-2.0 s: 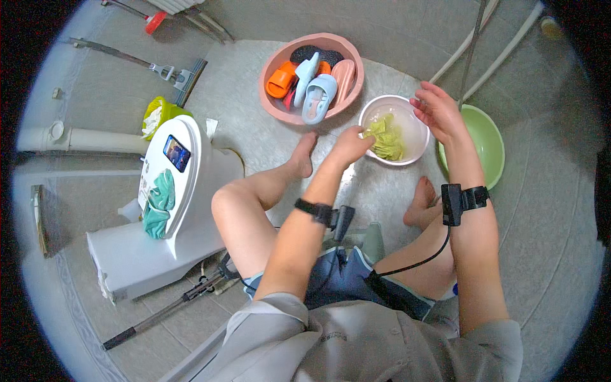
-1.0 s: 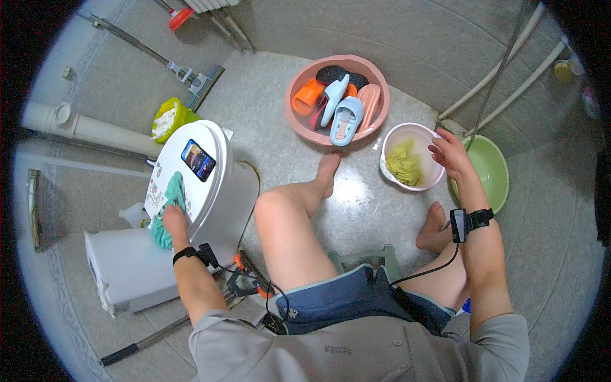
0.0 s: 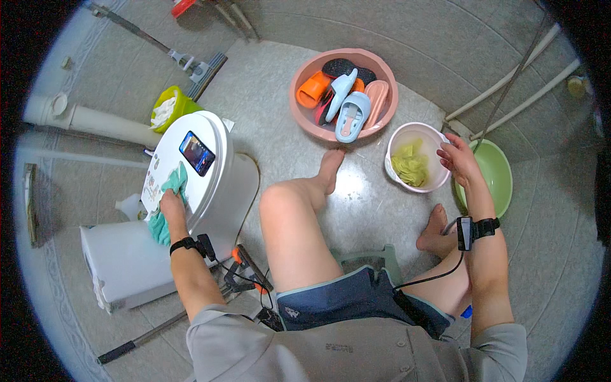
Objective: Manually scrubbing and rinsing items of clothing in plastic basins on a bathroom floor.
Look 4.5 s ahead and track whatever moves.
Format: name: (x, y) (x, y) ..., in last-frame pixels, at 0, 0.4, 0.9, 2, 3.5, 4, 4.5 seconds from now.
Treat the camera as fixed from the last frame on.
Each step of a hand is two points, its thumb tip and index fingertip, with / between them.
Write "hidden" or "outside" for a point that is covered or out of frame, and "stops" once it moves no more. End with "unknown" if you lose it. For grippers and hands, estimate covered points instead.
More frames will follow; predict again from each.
left hand: (176, 190)/(173, 191) (192, 191)/(174, 186) (461, 222)/(448, 220) (452, 232)/(451, 232) (435, 223)/(442, 207) (433, 234)/(435, 227) (425, 225)/(429, 208)
right hand: (443, 141)/(445, 132) (440, 138)/(442, 129) (446, 123)/(451, 112) (457, 107)/(453, 109) (477, 145)/(467, 134) (488, 133)/(478, 120) (467, 136)/(463, 132)

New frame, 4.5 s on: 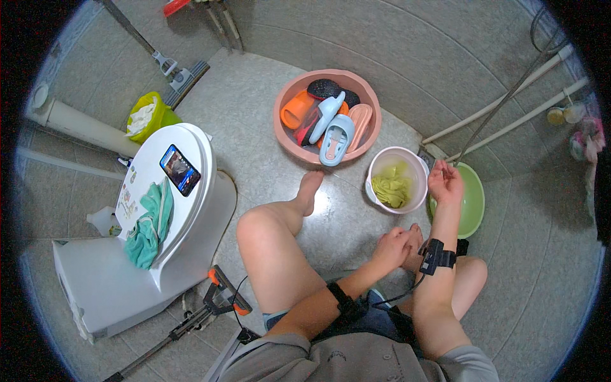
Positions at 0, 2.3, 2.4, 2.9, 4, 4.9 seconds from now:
left hand: (409, 247)/(412, 231) (393, 201)/(386, 198) (384, 203)/(378, 202) (386, 202)/(380, 202) (181, 190)/(169, 192) (177, 181)/(172, 174)
right hand: (448, 164)/(445, 159) (416, 204)/(424, 197) (405, 203)/(410, 197) (386, 204)/(391, 189) (396, 204)/(401, 198) (395, 211)/(402, 204)

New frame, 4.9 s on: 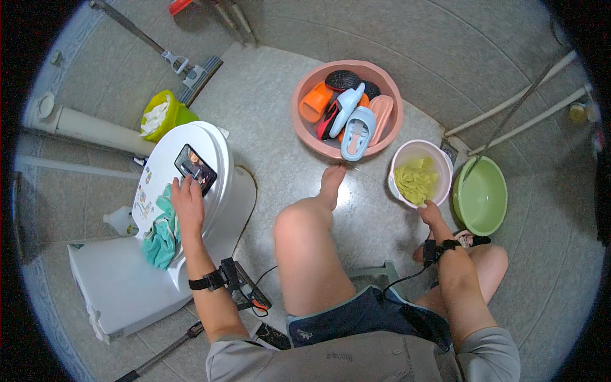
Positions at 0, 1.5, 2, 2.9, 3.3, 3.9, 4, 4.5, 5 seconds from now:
left hand: (193, 181)/(188, 173) (189, 193)/(177, 187) (194, 140)/(186, 151) (191, 146)/(191, 151) (197, 146)/(191, 155) (241, 133)/(222, 136) (313, 168)/(285, 148) (259, 125)/(231, 126) (188, 148)/(184, 150)
right hand: (418, 207)/(426, 199) (421, 207)/(427, 198) (421, 210)/(428, 201) (416, 210)/(421, 202) (417, 211)/(422, 202) (413, 205)/(419, 197) (411, 205)/(416, 197) (405, 204)/(410, 200) (409, 211)/(414, 205)

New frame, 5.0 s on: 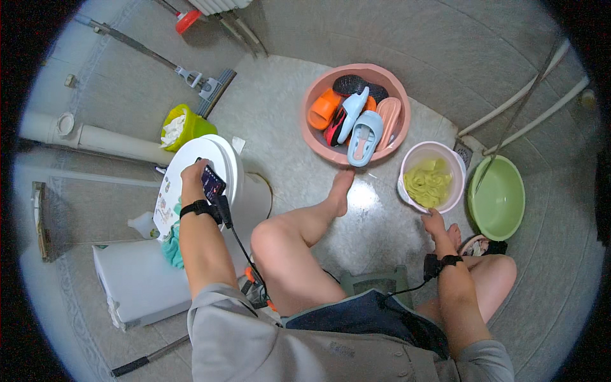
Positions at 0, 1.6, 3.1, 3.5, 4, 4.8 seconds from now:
yellow-green garment: (427, 182) (427, 182) (424, 182) (437, 176) (460, 174) (473, 161)
left hand: (203, 158)/(200, 160) (212, 140)/(208, 146) (414, 186)/(415, 177) (428, 192)/(423, 185) (453, 169)/(451, 149) (465, 118)/(462, 118)
right hand: (422, 214)/(428, 208) (419, 214)/(426, 207) (434, 181)/(437, 173) (455, 169)/(457, 165) (480, 160)/(477, 150) (510, 144)/(513, 132)

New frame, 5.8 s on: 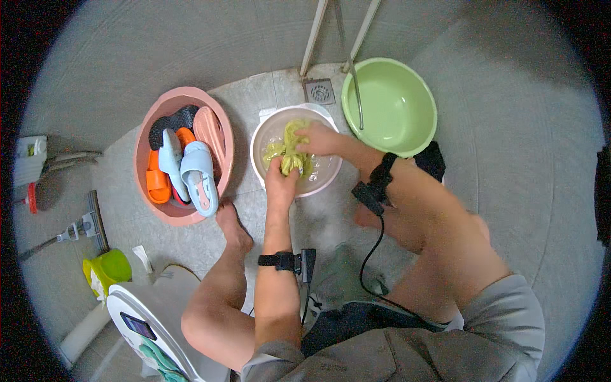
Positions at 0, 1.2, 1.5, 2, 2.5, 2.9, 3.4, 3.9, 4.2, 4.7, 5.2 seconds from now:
left hand: (296, 164)/(288, 157) (250, 147)/(252, 130) (239, 123)/(244, 97) (273, 155)/(273, 147) (282, 171)/(279, 160) (272, 161)/(268, 151) (202, 112)/(207, 59) (244, 129)/(240, 113) (280, 159)/(276, 150) (288, 171)/(286, 170) (267, 146)/(265, 136)
right hand: (301, 141)/(296, 128) (323, 127)/(318, 123) (326, 110)/(322, 107) (307, 134)/(308, 134) (306, 157)/(305, 152) (310, 136)/(305, 133) (287, 33)/(256, 23) (286, 93)/(273, 91) (307, 144)/(299, 136) (310, 161)/(305, 156) (318, 114)/(310, 96)

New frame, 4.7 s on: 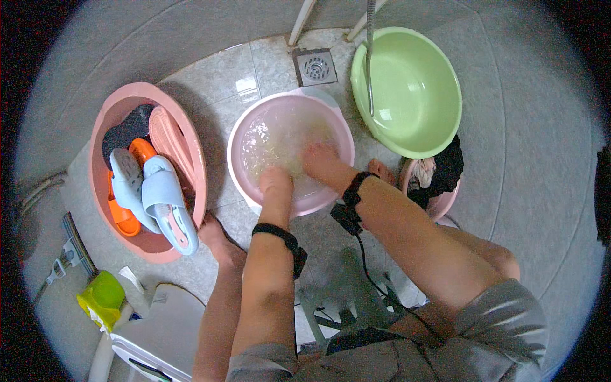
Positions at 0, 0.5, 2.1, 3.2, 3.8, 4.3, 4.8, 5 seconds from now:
yellow-green garment: (291, 153) (292, 167) (117, 211) (302, 130) (274, 149) stops
left hand: (282, 170)/(278, 167) (257, 173)/(252, 155) unknown
right hand: (309, 158)/(301, 151) (332, 117)/(319, 88) (310, 133)/(291, 127) (319, 134)/(315, 128) (304, 150)/(306, 146) (286, 184)/(292, 177) (299, 151)/(289, 137) (298, 141)/(297, 130)

